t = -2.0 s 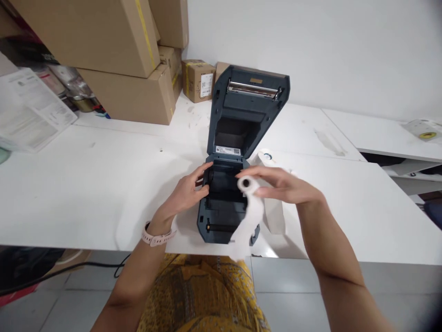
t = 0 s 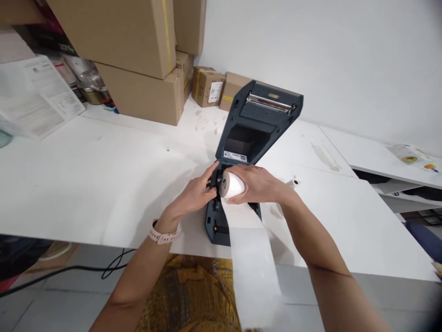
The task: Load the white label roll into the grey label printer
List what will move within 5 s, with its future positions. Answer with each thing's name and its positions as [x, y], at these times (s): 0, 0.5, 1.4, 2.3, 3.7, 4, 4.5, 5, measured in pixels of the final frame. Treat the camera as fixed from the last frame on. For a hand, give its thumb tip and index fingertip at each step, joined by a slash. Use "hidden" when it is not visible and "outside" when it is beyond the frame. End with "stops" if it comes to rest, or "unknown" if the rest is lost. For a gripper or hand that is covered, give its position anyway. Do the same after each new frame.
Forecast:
grey label printer with hinged lid: [234, 174] [234, 174] [234, 174] [237, 179] [237, 196] stops
left hand: [218, 190]/[219, 163] [216, 189]/[219, 162] [216, 188]/[219, 163] [225, 229]/[199, 189] [211, 252]/[205, 246] [236, 263]/[230, 272] [218, 258]/[212, 278] [233, 249]/[206, 203]
right hand: [229, 200]/[225, 178] [224, 202]/[220, 179] [221, 260]/[220, 222] [335, 126]/[287, 103] [263, 227]/[263, 197] [262, 227]/[263, 197] [254, 231]/[252, 210] [247, 234]/[243, 214]

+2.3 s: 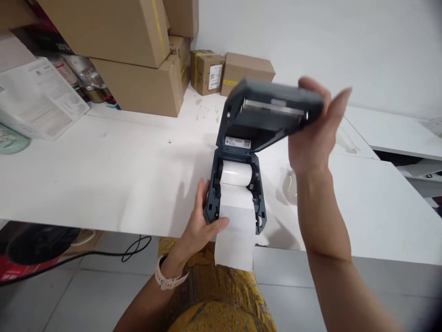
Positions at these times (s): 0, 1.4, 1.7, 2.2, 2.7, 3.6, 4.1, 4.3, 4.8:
grey label printer with hinged lid: [237, 166] [238, 183] [238, 183] [241, 183] [240, 183] [238, 170] [236, 159] stops
left hand: [226, 216]/[200, 178] [212, 237]/[207, 232] [237, 247]/[232, 256] [220, 242]/[215, 260] [234, 234]/[206, 191] [206, 158]/[207, 146] [219, 177]/[214, 156] [217, 179]/[214, 159] [213, 179]/[218, 165]
right hand: [340, 95]/[288, 77] [265, 212]/[266, 183] [263, 213]/[265, 183] [254, 216]/[251, 196] [247, 219]/[243, 200] [300, 157]/[322, 104] [282, 83]/[302, 49] [260, 133]/[270, 112] [227, 183]/[222, 155]

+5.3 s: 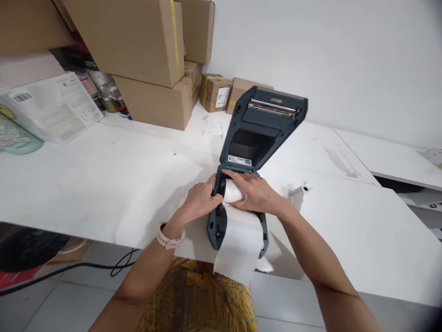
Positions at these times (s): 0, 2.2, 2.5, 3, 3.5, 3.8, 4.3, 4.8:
large white label roll: [235, 191] [278, 191] stops
small white paper roll: [300, 193] [332, 190] [328, 203] [265, 200] [237, 198] [236, 200] [235, 197] [237, 202]
right hand: [235, 201]/[224, 171] [337, 192]/[327, 184] [385, 211]/[336, 171] [272, 203]/[242, 183] [231, 202]/[228, 194] [234, 207]/[228, 201] [228, 252]/[226, 215] [235, 242]/[225, 225]

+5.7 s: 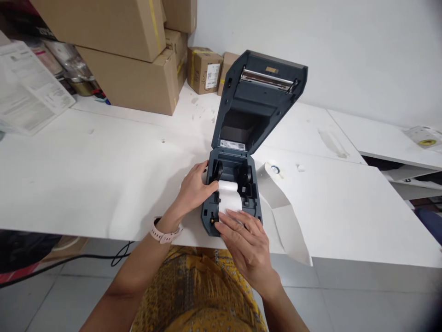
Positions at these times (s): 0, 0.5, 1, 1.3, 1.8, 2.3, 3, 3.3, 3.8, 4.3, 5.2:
right hand: [226, 231]/[216, 226] [228, 238]/[216, 229] [231, 245]/[218, 237] [231, 247]/[217, 238] [228, 248]/[216, 238] [222, 249]/[213, 234] [234, 231]/[224, 226] [233, 237]/[228, 242] [221, 241]/[224, 223] [232, 236]/[222, 221] [230, 244]/[221, 229]

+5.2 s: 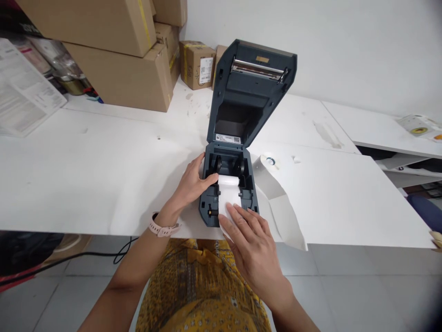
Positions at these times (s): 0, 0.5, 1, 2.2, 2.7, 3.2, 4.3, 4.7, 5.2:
grey label printer with hinged lid: [228, 158] [228, 158] hidden [232, 183] [232, 188] [233, 184] [229, 159] stops
left hand: [219, 174]/[212, 151] [228, 191]/[209, 152] [186, 203]/[182, 173] [232, 237]/[234, 261] [229, 242]/[226, 261] [201, 209]/[196, 183] [220, 173]/[209, 149] [219, 173]/[208, 148] [210, 176]/[209, 145]
right hand: [228, 234]/[218, 219] [326, 87]/[273, 107] unknown

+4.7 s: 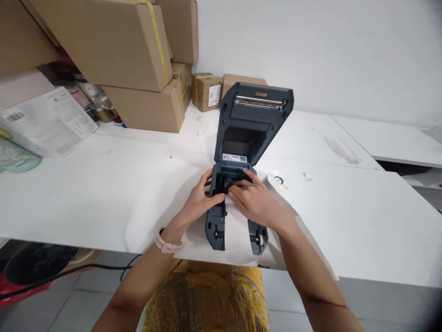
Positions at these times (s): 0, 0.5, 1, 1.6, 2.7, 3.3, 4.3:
large white label roll: [277, 185] [277, 185] [277, 185] [277, 185] [257, 177] [233, 188] [236, 188]
small white paper roll: [234, 197] [237, 202] [368, 216] [307, 189] hidden [301, 192] [301, 192]
left hand: [225, 193]/[216, 167] [217, 195]/[216, 164] [217, 194]/[214, 167] stops
right hand: [228, 193]/[230, 205] [236, 208]/[224, 198] [389, 223]/[374, 203] [309, 194]/[316, 178] [247, 194]/[243, 170] [223, 203]/[221, 178] [206, 278]/[215, 224]

